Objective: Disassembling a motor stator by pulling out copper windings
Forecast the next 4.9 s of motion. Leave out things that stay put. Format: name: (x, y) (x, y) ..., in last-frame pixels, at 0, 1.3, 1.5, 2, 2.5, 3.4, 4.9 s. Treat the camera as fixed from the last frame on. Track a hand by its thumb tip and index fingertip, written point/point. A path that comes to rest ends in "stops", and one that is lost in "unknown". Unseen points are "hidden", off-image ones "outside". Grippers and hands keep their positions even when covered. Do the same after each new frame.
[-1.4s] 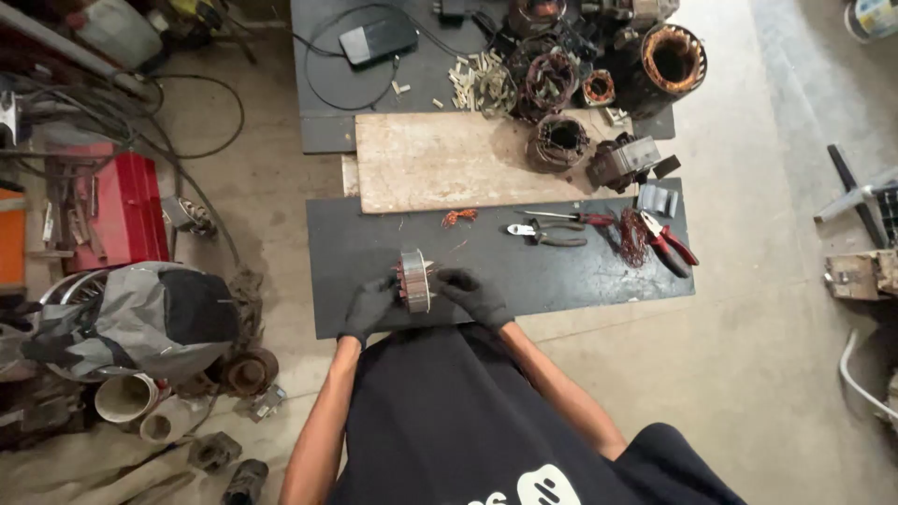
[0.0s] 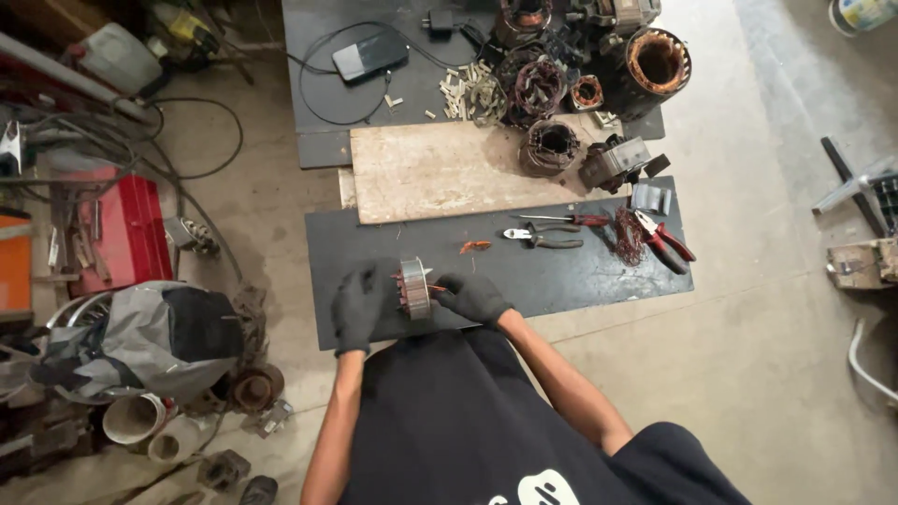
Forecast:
small grey motor stator: (414, 288) (421, 285) (425, 285) stops
bright copper wire bundle: (474, 245) (474, 245) (511, 248) (588, 219) (600, 308) (636, 260) (645, 266)
left hand: (376, 275)/(372, 271) (427, 267)/(415, 251) (422, 269)/(412, 252) (427, 263)/(419, 250) (428, 262)/(418, 256) (420, 251)/(417, 258) (498, 260)/(486, 228)
right hand: (429, 293)/(432, 286) (454, 282)/(451, 271) (546, 226)/(536, 233) (558, 228)/(542, 236) (536, 321)/(529, 307) (556, 259)/(555, 282) (556, 295)/(553, 265)

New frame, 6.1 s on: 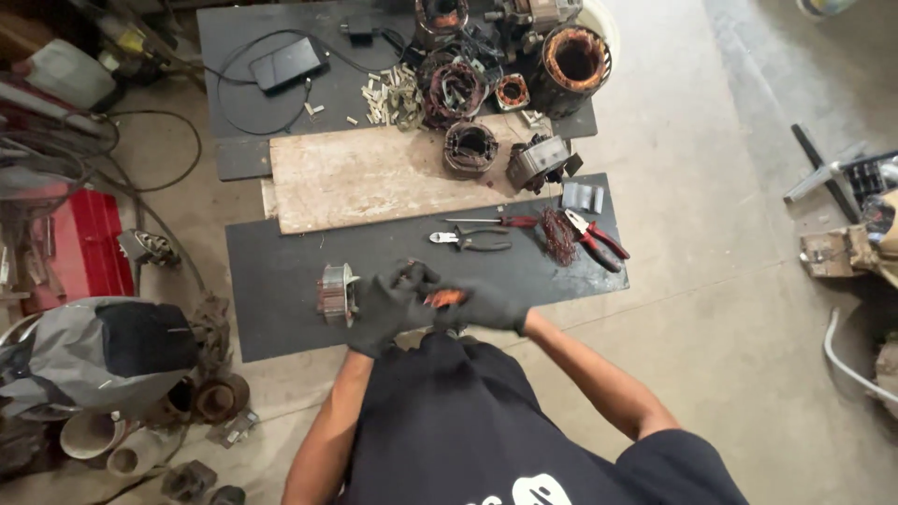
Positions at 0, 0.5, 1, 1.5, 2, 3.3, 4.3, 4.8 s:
bright copper wire bundle: (443, 297) (473, 270) (478, 247) (460, 297) (501, 235) (518, 205) (500, 234) (480, 294)
left hand: (431, 268)/(433, 278) (406, 266)/(421, 276) (448, 306)/(447, 317) (426, 277)/(431, 279) (451, 281)/(464, 278) (467, 310)/(466, 318) (447, 286)/(456, 277) (428, 262)/(431, 285)
right hand: (449, 285)/(431, 292) (462, 276)/(454, 274) (472, 260)/(464, 243) (464, 297)/(463, 298) (509, 205)/(493, 209) (504, 224)/(510, 200) (498, 252)/(496, 245) (473, 306)/(476, 294)

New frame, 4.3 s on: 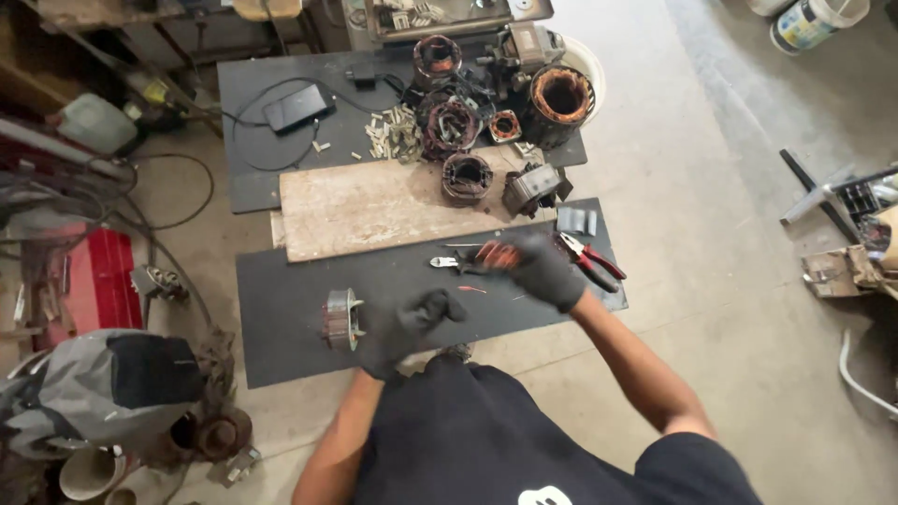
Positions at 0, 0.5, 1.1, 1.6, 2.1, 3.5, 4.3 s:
bright copper wire bundle: (497, 255) (479, 311) (460, 309) (497, 258) (512, 236) (612, 203) (454, 254)
left hand: (447, 306)/(457, 298) (428, 281)/(431, 303) (433, 283)/(438, 299) (434, 291)/(441, 302) (459, 329)/(469, 317) (479, 310)/(470, 263) (488, 253)/(471, 247)
right hand: (495, 273)/(494, 266) (473, 325)/(476, 314) (450, 315)/(445, 311) (472, 278)/(469, 265) (481, 254)/(485, 245) (595, 202)/(600, 205) (465, 262)/(464, 276)

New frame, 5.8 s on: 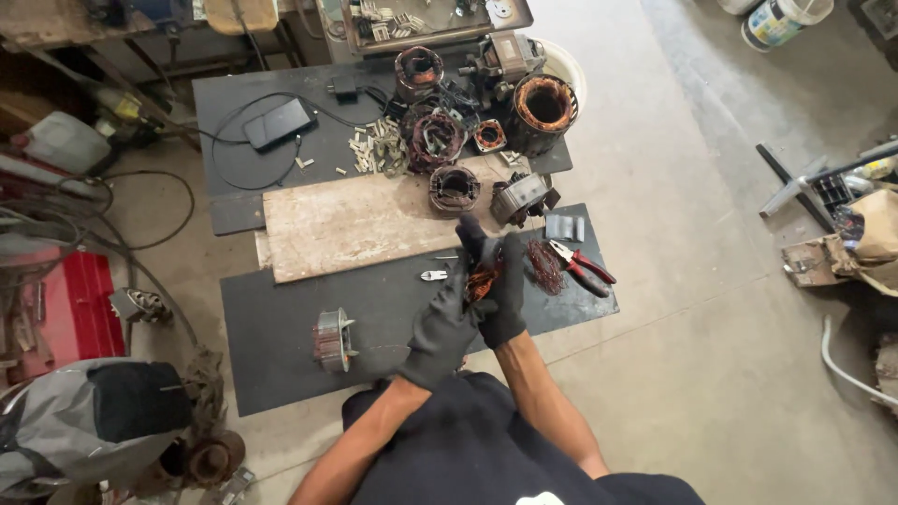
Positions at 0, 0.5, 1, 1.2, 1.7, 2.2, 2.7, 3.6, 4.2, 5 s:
bright copper wire bundle: (480, 283) (473, 290) (476, 287) (468, 286) (446, 306) (462, 288) (458, 374) (487, 315) (477, 355) (511, 252)
left hand: (488, 289)/(456, 267) (457, 307)/(451, 287) (470, 288)/(448, 264) (486, 305)/(472, 278) (474, 314)/(472, 294) (452, 311)/(463, 313) (440, 306)/(441, 306) (493, 354)/(497, 362) (475, 316)/(477, 308) (481, 327)/(478, 334)
right hand: (499, 222)/(469, 230) (495, 288)/(498, 239) (488, 312)/(485, 301) (478, 307)/(481, 307) (478, 320)/(482, 344) (490, 313)/(479, 326) (476, 361)/(487, 379) (502, 316)/(518, 329) (511, 352)/(501, 367) (519, 362)/(515, 371)

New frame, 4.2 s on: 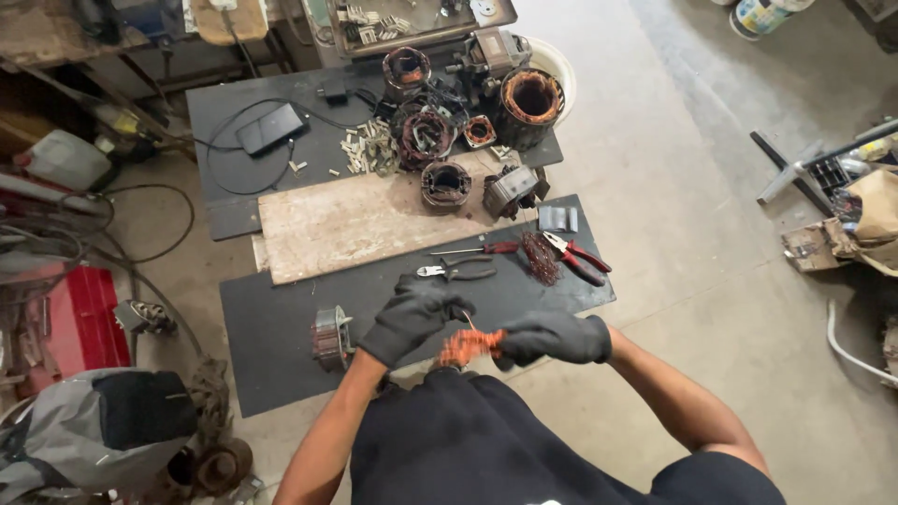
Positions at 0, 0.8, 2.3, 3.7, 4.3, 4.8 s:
bright copper wire bundle: (470, 345) (501, 242) (417, 252) (399, 289) stops
left hand: (467, 306)/(469, 299) (472, 317)/(470, 323) (413, 308)/(404, 308) (268, 333)/(278, 345) (281, 360)/(281, 364) (276, 348)/(289, 358)
right hand: (502, 339)/(493, 355) (511, 349)/(509, 359) (430, 267)/(444, 267) (454, 303)/(461, 308) (469, 322)/(465, 327) (476, 322)/(472, 323)

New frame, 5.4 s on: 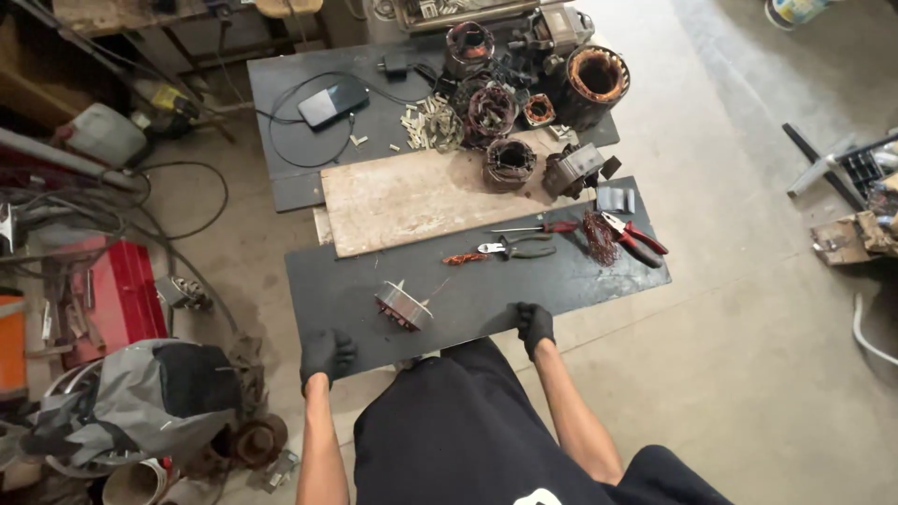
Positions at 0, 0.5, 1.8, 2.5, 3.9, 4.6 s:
left hand: (335, 330)/(350, 336) (331, 319)/(342, 329) (328, 315)/(342, 323) (327, 314)/(338, 322) (334, 301)/(333, 315) (403, 328)/(395, 319)
right hand: (525, 304)/(519, 305) (531, 304)/(527, 304) (555, 293)/(544, 292) (556, 296)/(548, 292) (520, 290)/(514, 294) (424, 323)/(419, 305)

